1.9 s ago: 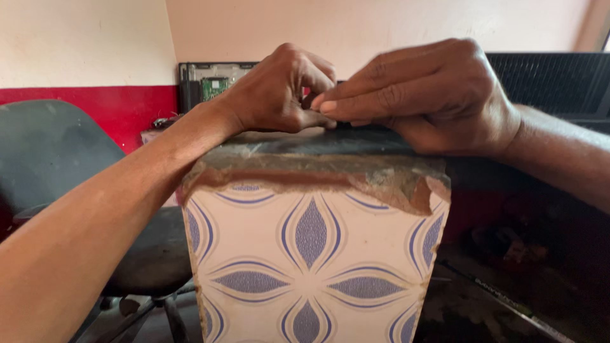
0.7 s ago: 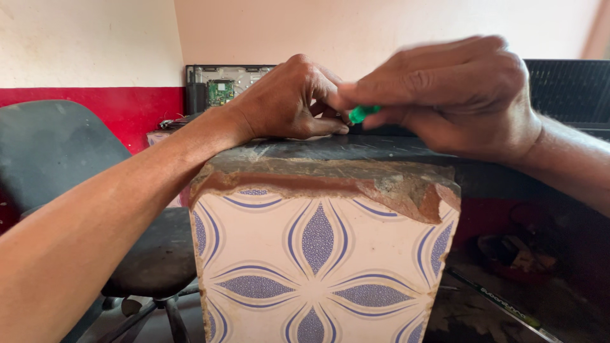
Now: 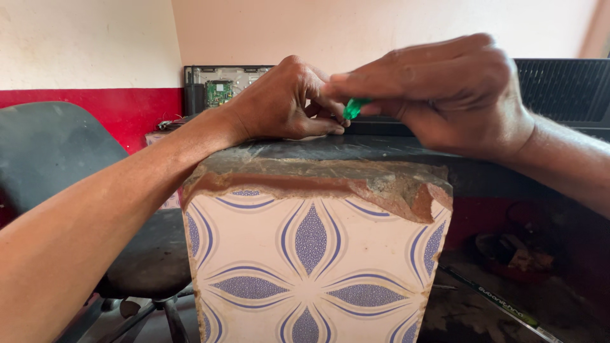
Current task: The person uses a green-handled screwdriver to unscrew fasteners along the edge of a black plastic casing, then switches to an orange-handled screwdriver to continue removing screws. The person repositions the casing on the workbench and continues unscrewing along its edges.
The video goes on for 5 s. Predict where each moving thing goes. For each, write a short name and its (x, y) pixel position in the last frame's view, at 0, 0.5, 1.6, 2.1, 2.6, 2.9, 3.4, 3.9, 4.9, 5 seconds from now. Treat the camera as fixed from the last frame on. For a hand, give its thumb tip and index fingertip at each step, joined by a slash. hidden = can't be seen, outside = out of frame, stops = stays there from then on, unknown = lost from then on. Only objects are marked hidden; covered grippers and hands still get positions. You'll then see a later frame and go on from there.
green-handled screwdriver: (355, 108) hidden (385, 59) (540, 18) (426, 48) (388, 57) (391, 52) (393, 50) (539, 109) (528, 117)
left hand: (338, 129)/(345, 122) (318, 129)/(334, 128) (329, 137)/(336, 133) (302, 87)/(309, 91) (325, 86)/(329, 91) (338, 83)/(344, 92) (340, 84)/(341, 97) (327, 78)/(329, 96) (408, 23)/(403, 47) (414, 31)/(410, 55)
right hand: (359, 104)/(336, 85) (362, 162)/(333, 137) (399, 54)/(383, 13) (521, 56)/(468, 49) (354, 105)/(369, 77) (359, 114)/(370, 80) (358, 107)/(369, 79) (359, 99)/(371, 80) (533, 123)/(528, 90) (534, 127)/(529, 95)

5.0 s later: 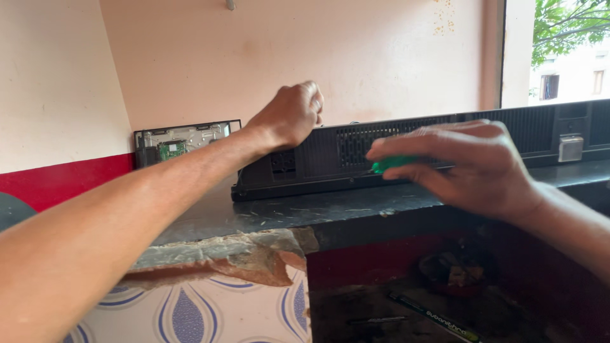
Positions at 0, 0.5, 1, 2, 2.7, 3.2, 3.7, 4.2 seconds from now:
green-handled screwdriver: (386, 165) (383, 172) (368, 184) (375, 184) (371, 182) (381, 183) (374, 179) (374, 179)
left hand: (314, 95)/(317, 112) (321, 94)/(315, 116) (320, 95)/(315, 115) (323, 97)/(320, 112) (321, 95)/(319, 107) (325, 97)/(328, 108) (356, 170)/(360, 166) (347, 180)/(351, 180)
right hand: (395, 171)/(380, 150) (390, 182)/(374, 153) (382, 219)/(363, 194) (388, 215)/(371, 194) (392, 222)/(378, 197) (391, 201)/(384, 192) (395, 183)/(383, 174) (389, 200)/(383, 181)

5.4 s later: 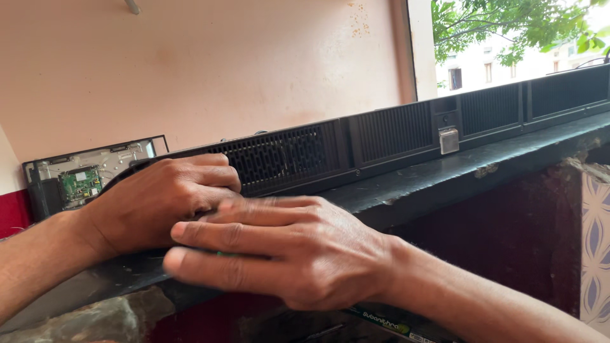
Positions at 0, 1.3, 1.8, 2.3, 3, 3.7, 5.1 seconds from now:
green-handled screwdriver: hidden (290, 203) (416, 173) (413, 173) (409, 173) (398, 177) (405, 156)
left hand: (227, 225)/(231, 214) (235, 214)/(248, 200) (314, 130)/(303, 122) (309, 119)/(310, 112) (309, 120)/(310, 111) (312, 122)/(310, 111) (330, 154)/(346, 158)
right hand: (232, 282)/(173, 257) (295, 217)/(307, 184) (417, 176)/(427, 163) (417, 176)/(428, 163) (404, 178)/(423, 164) (405, 198)/(416, 152) (410, 153)/(424, 127)

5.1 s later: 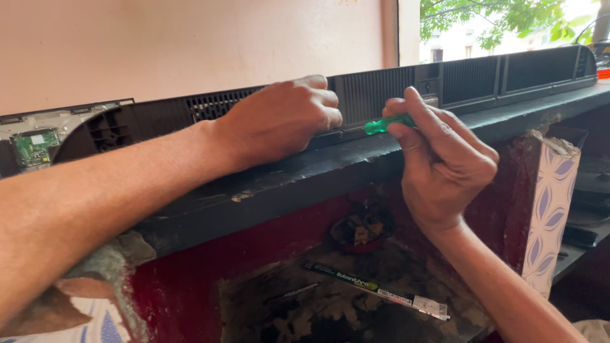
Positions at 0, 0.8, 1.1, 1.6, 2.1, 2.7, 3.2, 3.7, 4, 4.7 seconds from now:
green-handled screwdriver: (382, 125) (371, 130) (370, 126) (367, 133) (367, 126) (357, 127) (369, 132) (370, 129) (371, 130) (397, 124)
left hand: (312, 125)/(327, 130) (329, 118)/(323, 130) (331, 126)/(323, 133) (332, 128)/(321, 134) (323, 127)/(324, 133) stops
right hand: (388, 122)/(402, 96) (379, 135)/(392, 113) (381, 128)/(391, 108) (370, 127)/(387, 110) (374, 128)/(386, 108) (369, 129)/(375, 113) (370, 132)/(391, 109) (384, 129)/(399, 111) (387, 129)/(405, 108) (423, 118)/(442, 112)

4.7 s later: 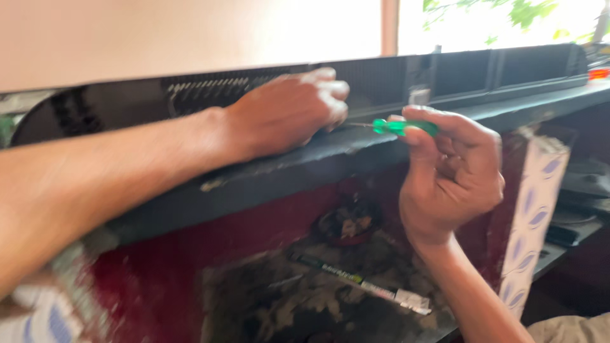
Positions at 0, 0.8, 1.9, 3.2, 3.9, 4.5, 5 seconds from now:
green-handled screwdriver: (391, 127) (522, 102) (534, 101) (519, 104) (510, 107) (528, 103) (523, 107)
left hand: (314, 128)/(320, 126) (419, 18)/(428, 23) (415, 46)/(415, 50) (413, 44)/(413, 51) outside outside (468, 97)/(479, 96)
right hand: (418, 122)/(438, 116) (545, 93)/(551, 88) (558, 93)/(559, 92) (546, 120)/(526, 94) (516, 98)/(520, 108) (509, 99)/(505, 99) (510, 103)/(519, 95)

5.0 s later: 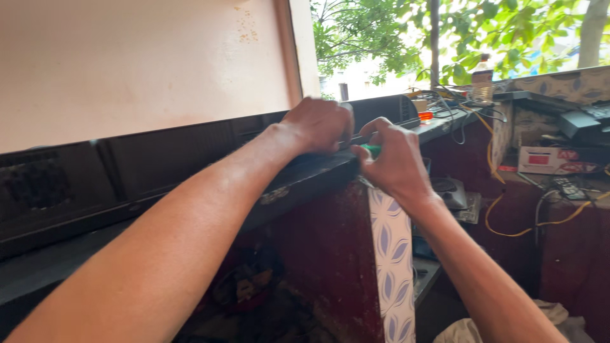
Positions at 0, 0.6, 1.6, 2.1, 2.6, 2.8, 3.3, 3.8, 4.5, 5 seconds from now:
green-handled screwdriver: (369, 149) (359, 141) (369, 142) (383, 142) (424, 132) (418, 132) hidden hidden hidden hidden
left hand: (332, 140)/(342, 138) (326, 146)/(332, 141) (330, 141)/(335, 137) (333, 137)/(333, 137) (337, 109)/(337, 105) (338, 92)/(331, 96) (324, 94)/(324, 98) (326, 95)/(325, 100) stops
right hand: (357, 146)/(364, 137) (355, 137)/(359, 142) (360, 139)/(363, 133) (371, 145)/(367, 135) (408, 127)/(411, 123) (406, 130)/(408, 127) (407, 132)/(412, 131) (410, 131)/(413, 130) (412, 138)/(400, 126) (410, 129)/(402, 128)

